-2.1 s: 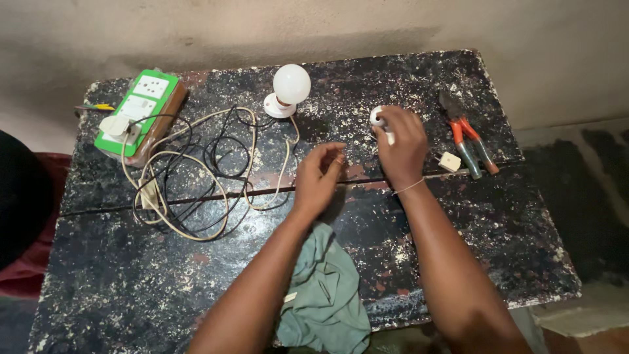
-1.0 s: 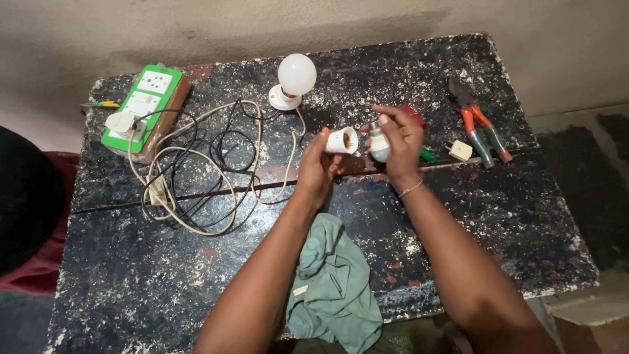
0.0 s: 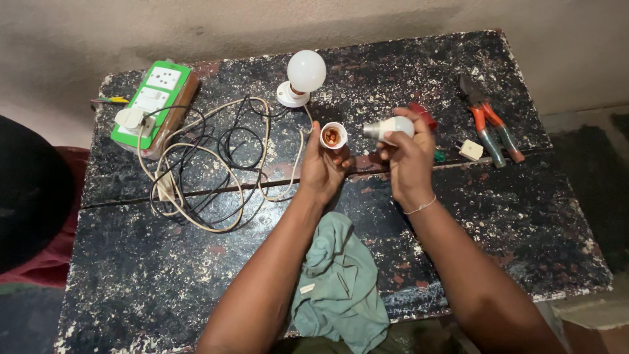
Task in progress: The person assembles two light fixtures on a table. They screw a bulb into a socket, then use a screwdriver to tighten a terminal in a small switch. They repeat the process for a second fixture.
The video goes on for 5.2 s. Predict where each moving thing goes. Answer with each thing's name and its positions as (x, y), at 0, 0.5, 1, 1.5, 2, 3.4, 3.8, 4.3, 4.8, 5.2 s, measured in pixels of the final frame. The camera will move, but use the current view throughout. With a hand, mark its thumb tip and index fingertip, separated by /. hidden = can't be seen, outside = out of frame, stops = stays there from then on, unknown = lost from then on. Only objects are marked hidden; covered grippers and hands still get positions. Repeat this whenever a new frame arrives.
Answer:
small white light bulb: (391, 129) (386, 142) (380, 144) (372, 143) (368, 140) (359, 150) (356, 149) stops
white bulb socket: (333, 136) (342, 144) (344, 146) (344, 143) (342, 143) (342, 146) (337, 147) stops
left hand: (312, 124)/(332, 138) (324, 124)/(342, 135) (330, 124)/(350, 140) (330, 124)/(348, 133) (329, 123)/(344, 132) (329, 130)/(339, 137) (327, 129)/(339, 133) (326, 130)/(338, 135) (323, 128)/(334, 133) (321, 128)/(333, 132)
right hand: (389, 136)/(395, 112) (377, 149)/(394, 121) (365, 147)/(388, 125) (353, 148)/(378, 127) (363, 142)/(370, 117) (345, 150)/(357, 138) (349, 156)/(357, 127) (350, 151)/(354, 135) (349, 147)/(355, 135) (343, 159)/(356, 130)

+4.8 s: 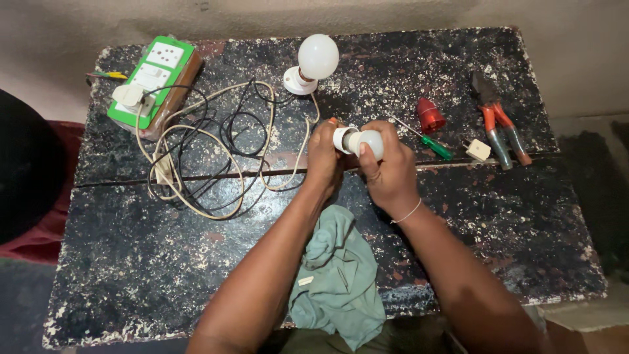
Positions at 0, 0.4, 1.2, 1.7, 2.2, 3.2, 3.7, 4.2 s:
small white light bulb: (366, 144) (364, 146) (370, 142) (370, 150) (369, 146) (380, 134) (373, 139) (389, 137)
white bulb socket: (343, 139) (342, 139) (344, 138) (342, 141) (340, 140) (356, 112) (349, 114) (355, 127)
left hand: (332, 121)/(343, 126) (330, 120)/(343, 125) (335, 119)/(349, 128) (328, 125)/(335, 130) (328, 126)/(335, 130) (350, 125)/(351, 113) (350, 127)/(351, 116) (346, 129)/(353, 114)
right hand: (361, 144)/(366, 131) (353, 156)/(369, 126) (362, 150)/(375, 123) (360, 159)/(367, 137) (358, 145)/(367, 136) (362, 146)/(382, 127) (356, 151)/(375, 127) (376, 143)/(396, 120)

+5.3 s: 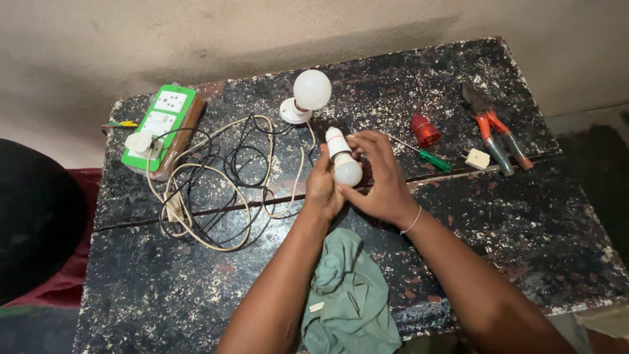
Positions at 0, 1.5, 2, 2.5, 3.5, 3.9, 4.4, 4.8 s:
small white light bulb: (346, 169) (362, 151) (391, 132) (367, 151) (354, 82) (352, 78) (366, 79) (359, 86)
white bulb socket: (336, 143) (343, 139) (369, 142) (361, 127) (347, 102) (351, 95) (352, 99) (351, 107)
left hand: (322, 144)/(349, 142) (328, 140)/(336, 121) (362, 162)/(345, 132) (360, 171)/(363, 137) (358, 172)/(359, 143) (360, 169)/(359, 138) (361, 171)/(363, 143) (360, 171)/(363, 146)
right hand: (341, 184)/(351, 141) (350, 164)/(364, 138) (381, 141)/(404, 114) (366, 156)/(373, 131) (344, 101)/(360, 80) (340, 94)/(352, 81) (352, 96)/(358, 85) (350, 104)/(353, 94)

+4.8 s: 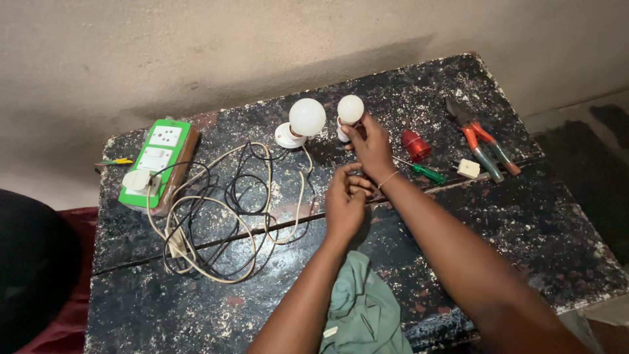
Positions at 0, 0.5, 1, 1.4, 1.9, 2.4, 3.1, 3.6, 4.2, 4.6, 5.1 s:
small white light bulb: (350, 110) (361, 102) (375, 87) (367, 90) (359, 97) (359, 105) (357, 99) (359, 99) (358, 99) (362, 103) (362, 103)
white bulb socket: (344, 131) (348, 125) (365, 112) (360, 114) (355, 117) (355, 123) (354, 118) (355, 118) (354, 120) (358, 124) (358, 124)
left hand: (358, 192)/(359, 167) (360, 193)/(365, 171) (360, 191)/(368, 174) (360, 192)/(370, 176) (362, 192)/(370, 176) (362, 190)/(370, 176) (362, 191)/(370, 177) (363, 191)/(372, 177) (364, 191)/(371, 177) (363, 194)/(371, 178) (364, 197)/(373, 184)
right hand: (343, 128)/(345, 118) (352, 119)/(352, 108) (367, 106)/(367, 97) (356, 121)/(366, 93) (352, 125)/(357, 105) (352, 127)/(355, 104) (354, 125)/(359, 100) (354, 124)/(361, 99) (354, 126)/(360, 98) (376, 125)/(389, 86) (386, 146)/(412, 118)

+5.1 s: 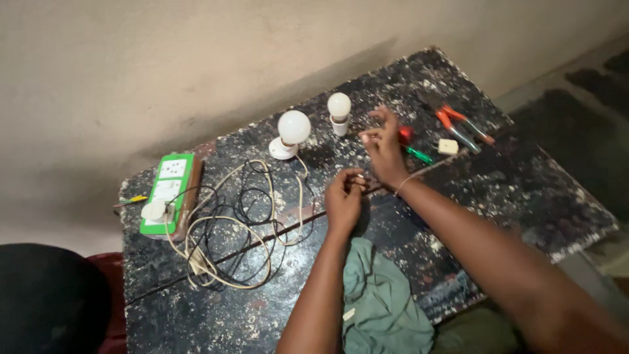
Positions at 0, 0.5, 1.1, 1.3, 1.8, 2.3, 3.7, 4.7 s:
red bulb socket: (405, 135) (405, 135) (405, 135) (400, 128) (369, 152) (352, 167) (349, 165) (341, 157)
green-handled screwdriver: (413, 151) (413, 151) (413, 151) (413, 151) (413, 151) (405, 137) (448, 110) (450, 112)
small cream plug: (448, 147) (448, 147) (448, 147) (448, 147) (448, 147) (448, 147) (448, 147) (361, 179)
left hand: (356, 186)/(361, 173) (359, 185)/(364, 171) (359, 182)/(366, 168) (360, 182)/(367, 168) (356, 183)/(340, 152) (362, 170)/(349, 159) (356, 168)/(343, 156) (350, 166)/(333, 151)
right hand: (366, 135)/(383, 106) (374, 163)/(371, 149) (409, 127)/(415, 108) (403, 136)/(409, 115) (373, 158)/(375, 137) (394, 136)/(399, 125) (457, 116)/(453, 105) (363, 175)/(355, 147)

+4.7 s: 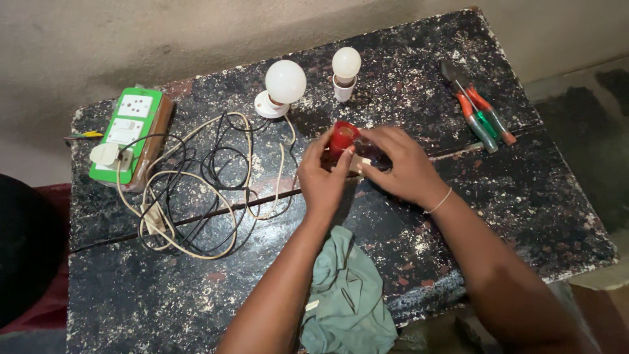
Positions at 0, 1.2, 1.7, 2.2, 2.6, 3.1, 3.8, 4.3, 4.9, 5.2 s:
red bulb socket: (342, 139) (510, 102) (504, 99) stops
green-handled screwdriver: (479, 115) (479, 115) (479, 115) (479, 115) (479, 102) (485, 102) (389, 143) (372, 160) (373, 152) (374, 153)
small cream plug: (360, 164) (366, 166) (366, 166) (366, 166) (363, 162) (354, 157) (322, 141) (324, 138) (333, 141) (334, 142)
left hand: (350, 151)/(334, 129) (356, 163)/(356, 143) (356, 166)/(358, 143) (343, 163)/(347, 138) (364, 176)/(359, 140) (362, 169)/(354, 142) (306, 142)/(319, 126) (314, 141)/(326, 127) (322, 142)/(340, 140) (323, 144)/(341, 142)
right hand: (362, 166)/(361, 131) (497, 106)/(518, 98) (504, 107)/(515, 88) (489, 109)/(490, 97) (477, 119)/(479, 102) (482, 108)/(481, 101) (385, 143)/(382, 131) (365, 158)/(374, 145) (374, 151)/(389, 133) (374, 151)/(389, 137)

